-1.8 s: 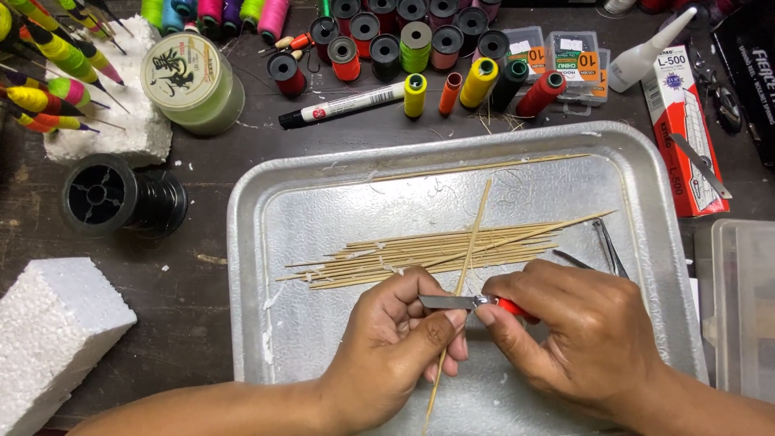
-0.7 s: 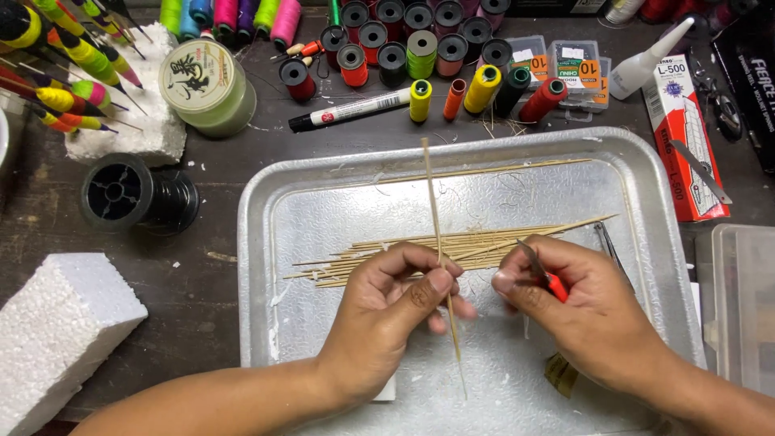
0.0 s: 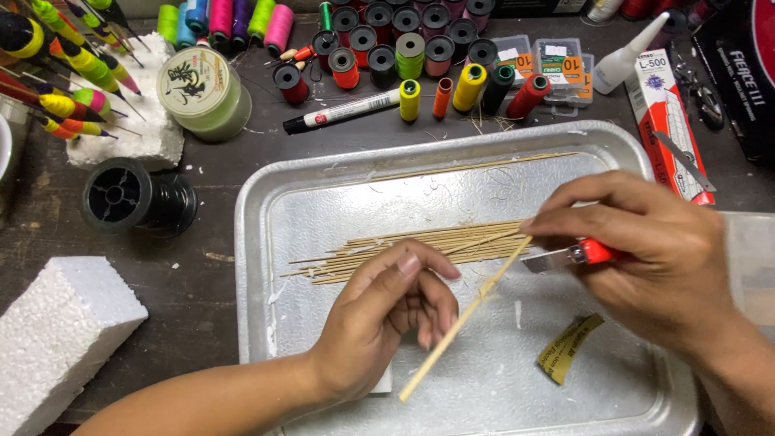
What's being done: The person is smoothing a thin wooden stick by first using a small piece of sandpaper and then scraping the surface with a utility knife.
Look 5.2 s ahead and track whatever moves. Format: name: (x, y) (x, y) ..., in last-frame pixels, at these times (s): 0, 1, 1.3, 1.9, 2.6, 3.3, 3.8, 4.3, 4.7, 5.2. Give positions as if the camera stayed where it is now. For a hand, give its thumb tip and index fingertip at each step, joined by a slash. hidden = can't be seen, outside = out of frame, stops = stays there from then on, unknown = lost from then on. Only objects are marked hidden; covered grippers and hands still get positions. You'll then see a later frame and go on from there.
thin wooden stick: (477, 303) (503, 169) (469, 171) (474, 163) (477, 179) (470, 186) (465, 187) (472, 187) (474, 182) (477, 178)
red-handled utility knife: (586, 252) (635, 229) (601, 235) (514, 290) (489, 297) (487, 294) (479, 293) (480, 291) (478, 289) (504, 267)
left hand: (417, 257)/(451, 281) (464, 315)/(476, 306) (455, 304)/(462, 311) (453, 297)/(452, 309) (457, 307)/(453, 312) (462, 311)/(454, 310) (453, 307)/(444, 318) (452, 303)/(442, 320) (455, 304)/(440, 322) (453, 302)/(452, 313)
right hand: (544, 223)/(532, 230) (567, 215)/(571, 193) (605, 234)/(554, 234) (513, 296)/(501, 293) (483, 303)/(477, 301) (482, 300)/(481, 297) (477, 299)/(480, 294) (478, 292)/(481, 291) (478, 289)/(482, 283) (505, 268)/(504, 262)

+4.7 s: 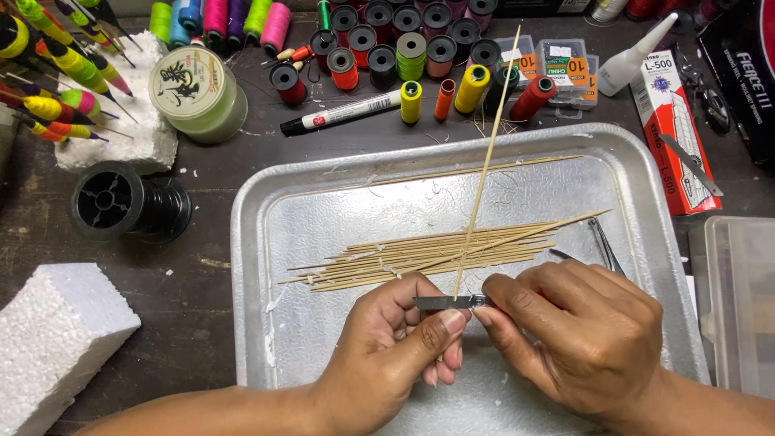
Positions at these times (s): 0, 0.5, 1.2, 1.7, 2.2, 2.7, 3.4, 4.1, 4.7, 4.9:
thin wooden stick: (482, 190) (484, 186) (481, 175) (472, 186) (474, 186) (479, 169) (483, 172) (486, 182) (491, 173) (491, 173)
red-handled utility knife: (487, 302) (513, 279) (497, 307) (491, 302) (490, 296) (493, 300) (494, 306) (488, 298) (496, 303) (496, 305)
left hand: (462, 317)/(446, 335) (460, 315)/(458, 326) (465, 319)/(460, 329) (457, 314)/(452, 331) (457, 311)/(450, 330) (459, 309)/(456, 323) (464, 317)/(454, 333) (454, 312)/(445, 334) (459, 311)/(459, 329) (461, 312)/(459, 331)
right hand: (487, 303)/(491, 295) (515, 281)/(513, 273) (494, 312)/(493, 312) (489, 305)/(490, 300) (485, 298)/(493, 288) (492, 305)/(490, 306) (490, 311)/(488, 309) (481, 303)/(495, 289) (493, 310)/(489, 309) (492, 313)/(493, 313)

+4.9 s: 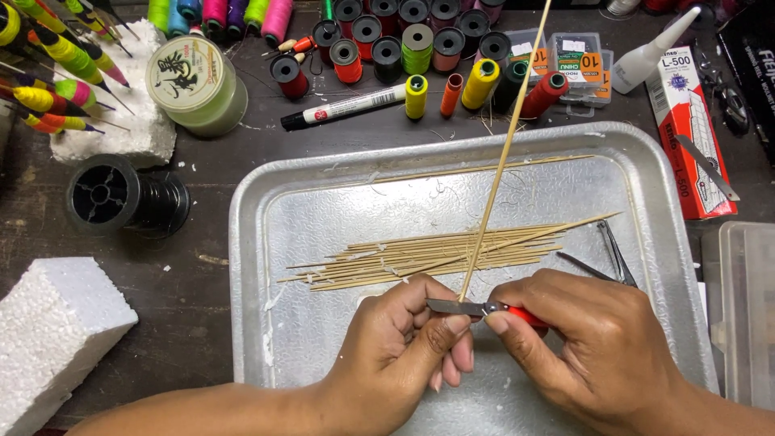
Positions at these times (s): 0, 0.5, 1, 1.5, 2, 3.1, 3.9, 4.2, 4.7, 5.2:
red-handled utility knife: (501, 310) (500, 313) (494, 308) (501, 300) (503, 307) (499, 303) (503, 310) (499, 313) (495, 302) (534, 287)
left hand: (465, 318)/(462, 337) (467, 324)/(460, 343) (462, 318)/(448, 342) (458, 313)/(472, 325) (464, 315)/(461, 336) (461, 321)/(464, 334) (464, 318)/(465, 338) (465, 322)/(455, 347) (458, 312)/(458, 336) (458, 301)/(472, 324)
right hand: (498, 319)/(498, 318) (500, 321)/(497, 312) (491, 310)/(501, 306) (492, 305)/(487, 325) (497, 316)/(494, 313) (497, 310)/(503, 304) (499, 319)/(495, 312) (497, 317)/(498, 312) (489, 309)/(502, 296) (509, 300)/(493, 293)

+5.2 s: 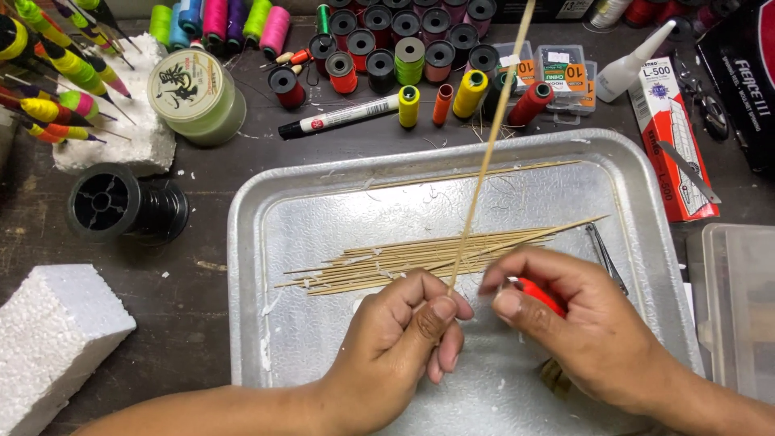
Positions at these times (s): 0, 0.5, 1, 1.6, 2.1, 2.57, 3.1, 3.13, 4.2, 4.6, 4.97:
thin wooden stick: (483, 173) (566, 190) (560, 190) (493, 169) (493, 161) (486, 173) (484, 173) (484, 173) (503, 171) (496, 175) (500, 181)
red-handled utility knife: (523, 286) (560, 258) (557, 255) (532, 268) (500, 299) (495, 300) (489, 298) (489, 298) (499, 305) (493, 298) (501, 291)
left hand: (449, 300)/(463, 322) (433, 314)/(453, 267) (457, 297)/(473, 311) (466, 301)/(474, 313) (461, 306)/(461, 318) (466, 313)/(460, 322) (459, 308)/(450, 325) (458, 308)/(449, 326) (466, 314)/(464, 330) (460, 310)/(453, 329) (460, 309)/(458, 331)
right hand: (499, 298)/(484, 293) (504, 265)/(494, 278) (499, 262)/(493, 279) (539, 278)/(521, 265) (498, 305)/(489, 300) (494, 309)/(486, 303) (489, 301)/(492, 297) (488, 301)/(491, 295) (496, 313)/(489, 308) (491, 303)/(493, 296) (495, 298)/(493, 287)

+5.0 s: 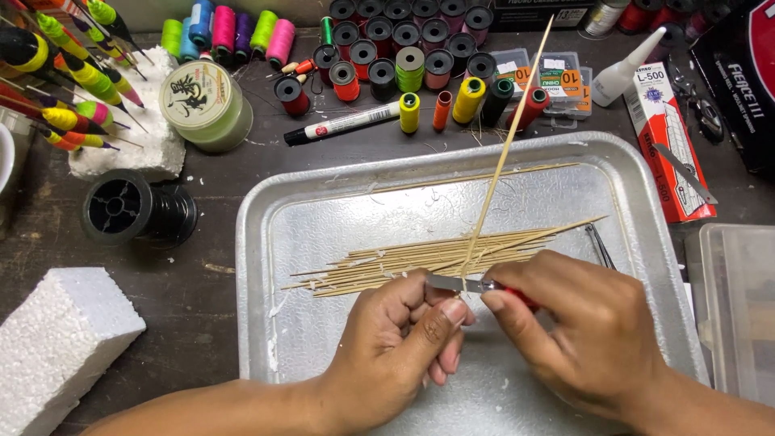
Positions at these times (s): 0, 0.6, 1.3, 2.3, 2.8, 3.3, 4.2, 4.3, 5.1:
thin wooden stick: (495, 182) (497, 170) (496, 172) (486, 171) (484, 170) (496, 171) (494, 172) (489, 172) (494, 180)
red-handled utility knife: (499, 288) (500, 299) (498, 304) (493, 301) (500, 302) (500, 304) (509, 284) (505, 289) (494, 300)
left hand: (459, 306)/(458, 327) (462, 305)/(472, 321) (465, 315)/(467, 336) (458, 304)/(475, 327) (461, 307)/(477, 327) (467, 313)/(461, 333) (467, 313)/(463, 332) (466, 312)/(472, 322) (464, 315)/(450, 334)
right hand: (493, 295)/(492, 285) (499, 306)/(495, 300) (496, 312)/(494, 308) (491, 297)/(485, 334) (497, 309)/(497, 308) (500, 309)/(499, 305) (505, 291)/(502, 281) (501, 298)/(496, 293) (489, 306)/(492, 299)

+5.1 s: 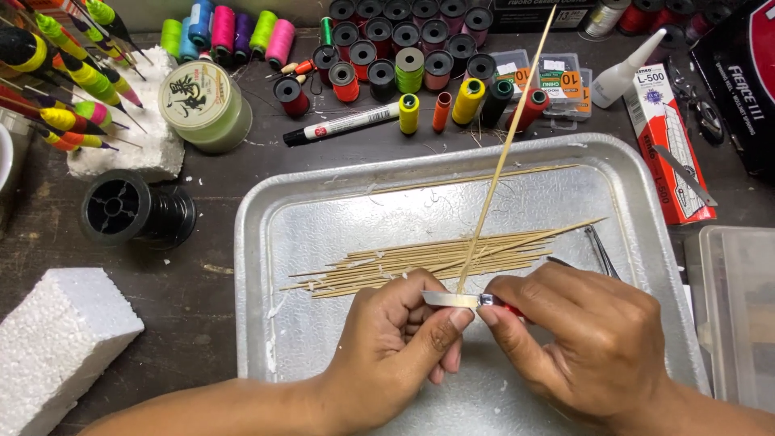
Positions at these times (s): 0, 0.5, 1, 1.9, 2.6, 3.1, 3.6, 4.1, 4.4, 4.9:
right hand: (491, 306)/(494, 299) (487, 305)/(494, 294) (488, 306)/(491, 299) (489, 312)/(488, 314) (486, 305)/(485, 301) (486, 309)/(485, 313) (478, 304)/(491, 288) (483, 314)/(484, 310) (486, 310)/(485, 303) (477, 306)/(487, 290)

